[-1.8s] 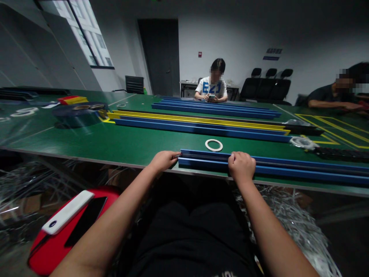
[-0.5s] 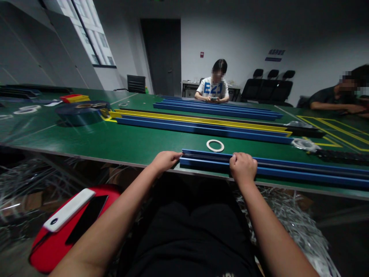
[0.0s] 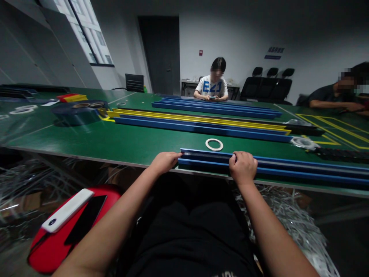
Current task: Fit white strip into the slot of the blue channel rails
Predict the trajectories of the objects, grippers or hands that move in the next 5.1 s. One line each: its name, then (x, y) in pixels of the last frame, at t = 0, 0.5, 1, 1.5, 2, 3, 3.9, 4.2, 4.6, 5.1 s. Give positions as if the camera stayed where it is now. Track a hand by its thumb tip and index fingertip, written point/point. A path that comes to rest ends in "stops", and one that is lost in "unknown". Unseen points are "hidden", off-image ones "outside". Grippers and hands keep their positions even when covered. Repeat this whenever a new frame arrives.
left hand: (177, 159)/(184, 155) (177, 159)/(184, 155) (178, 158)/(183, 156) (180, 153)/(180, 149) (178, 154)/(179, 152) stops

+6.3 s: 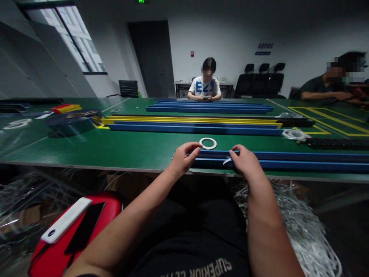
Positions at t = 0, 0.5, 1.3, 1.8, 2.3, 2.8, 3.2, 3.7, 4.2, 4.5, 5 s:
long blue channel rail: (276, 162) (277, 161) (222, 161) (219, 162) (189, 161) (169, 160) (164, 160) (152, 160) (121, 160) (121, 160) (116, 159)
thin white tape backing strip: (227, 160) (238, 166) (216, 160) (223, 151) (223, 154) (219, 155) (233, 151) (227, 162) (222, 159) (221, 163) (249, 154)
left hand: (200, 150)/(202, 146) (200, 161)/(194, 153) (143, 151)/(143, 150) (205, 158)/(199, 154) (169, 155)/(169, 153) (149, 152)/(148, 152) (201, 161)/(197, 152) (190, 158)/(187, 155) (153, 156)/(153, 154) (178, 158)/(175, 154) (193, 163)/(187, 153)
right hand: (230, 151)/(232, 152) (236, 163)/(235, 161) (218, 154)/(220, 154) (226, 143)/(225, 151) (216, 155)/(220, 152) (228, 152)/(229, 156) (224, 148)/(228, 153) (227, 164)/(226, 164) (218, 159)/(218, 160) (218, 169)/(218, 166) (247, 145)/(248, 146)

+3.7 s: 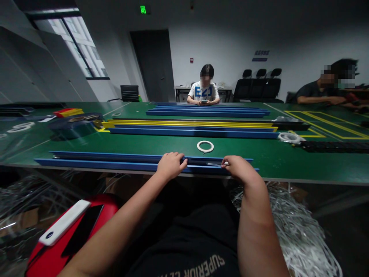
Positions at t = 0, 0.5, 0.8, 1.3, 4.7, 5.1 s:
long blue channel rail: (150, 162) (121, 163) (121, 162) (116, 161) (108, 162) (108, 162)
thin white tape backing strip: (223, 164) (217, 161) (217, 165) (241, 156) hidden hidden
left hand: (187, 160)/(184, 157) (151, 159)/(151, 156) (175, 160)/(173, 157) (190, 165)/(184, 155) stops
right hand: (223, 166)/(222, 166) (213, 161)/(213, 162) (213, 170)/(214, 168) (239, 147)/(240, 148) (315, 160)/(316, 157) (291, 150)/(288, 147)

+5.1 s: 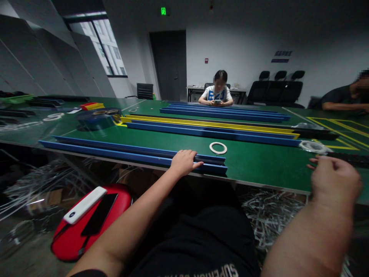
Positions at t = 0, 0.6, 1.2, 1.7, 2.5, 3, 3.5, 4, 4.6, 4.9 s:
long blue channel rail: (128, 155) (120, 152) (179, 161) (226, 167) (252, 168) (255, 168) (256, 168) (270, 170) (278, 167) (283, 168)
left hand: (203, 163)/(195, 156) (184, 146)/(187, 140) (161, 147)/(158, 148) (206, 154)/(200, 157) (188, 163)/(184, 152) (190, 165)/(187, 151) (192, 165)/(187, 152) (207, 164)/(199, 154) (219, 161)/(212, 154) (217, 156)/(211, 146)
right hand: (322, 161)/(316, 157) (195, 154)/(202, 157) (279, 166)/(280, 165) (223, 158)/(226, 161) (260, 162)/(256, 161) (252, 162)/(252, 162) (250, 160)/(251, 162) (261, 158)/(264, 161) (222, 151)/(221, 151) (220, 148)/(218, 146)

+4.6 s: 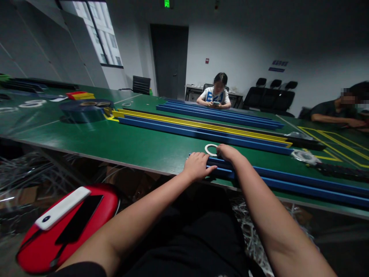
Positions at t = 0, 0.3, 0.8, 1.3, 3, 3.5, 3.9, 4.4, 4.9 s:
long blue channel rail: (280, 181) (284, 182) (295, 186) (295, 186) (298, 186) (297, 186) (298, 186) (299, 185) (295, 184)
white tape roll: (213, 150) (214, 149) (212, 153) (221, 156) (241, 164) (242, 165) (245, 167) (250, 170) (287, 171)
left hand: (217, 167)/(209, 159) (215, 162)/(209, 150) (205, 154)/(204, 149) (199, 147)/(200, 149) (187, 158)/(185, 161) (190, 159)/(190, 158) (198, 162)/(200, 159) (212, 164)/(212, 161) (211, 163)/(212, 161)
right hand: (219, 156)/(218, 156) (217, 153)/(216, 150) (217, 157)/(214, 156) (219, 155)/(218, 153) (222, 168)/(218, 167) (219, 166)/(218, 165) unknown

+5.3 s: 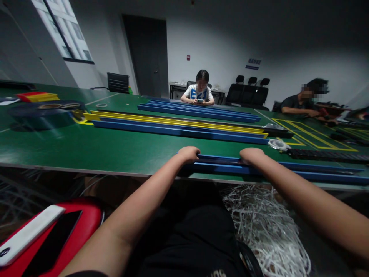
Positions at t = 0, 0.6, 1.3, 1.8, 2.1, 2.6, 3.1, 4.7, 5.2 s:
long blue channel rail: (269, 169) (241, 170) (230, 169) (228, 169) (227, 168) (226, 168) (197, 167) (184, 167) (185, 167)
white tape roll: (255, 158) (247, 159) (236, 161) (234, 162) (234, 162) (235, 163) (233, 164) (240, 162) (240, 162)
left hand: (198, 159)/(199, 157) (165, 160)/(162, 159) (151, 159)/(151, 159) (166, 161)/(167, 159) (188, 162)/(189, 160) (202, 162)/(201, 161) (177, 163)/(175, 161) (161, 162)/(159, 161) (165, 162)/(163, 161)
right hand: (239, 164)/(244, 160) (208, 160)/(217, 158) (211, 165)/(217, 162) (215, 162)/(216, 161) (215, 163)/(215, 161) (213, 163)/(216, 161) (217, 161)/(221, 158) (222, 167)/(222, 163) (223, 166)/(221, 163)

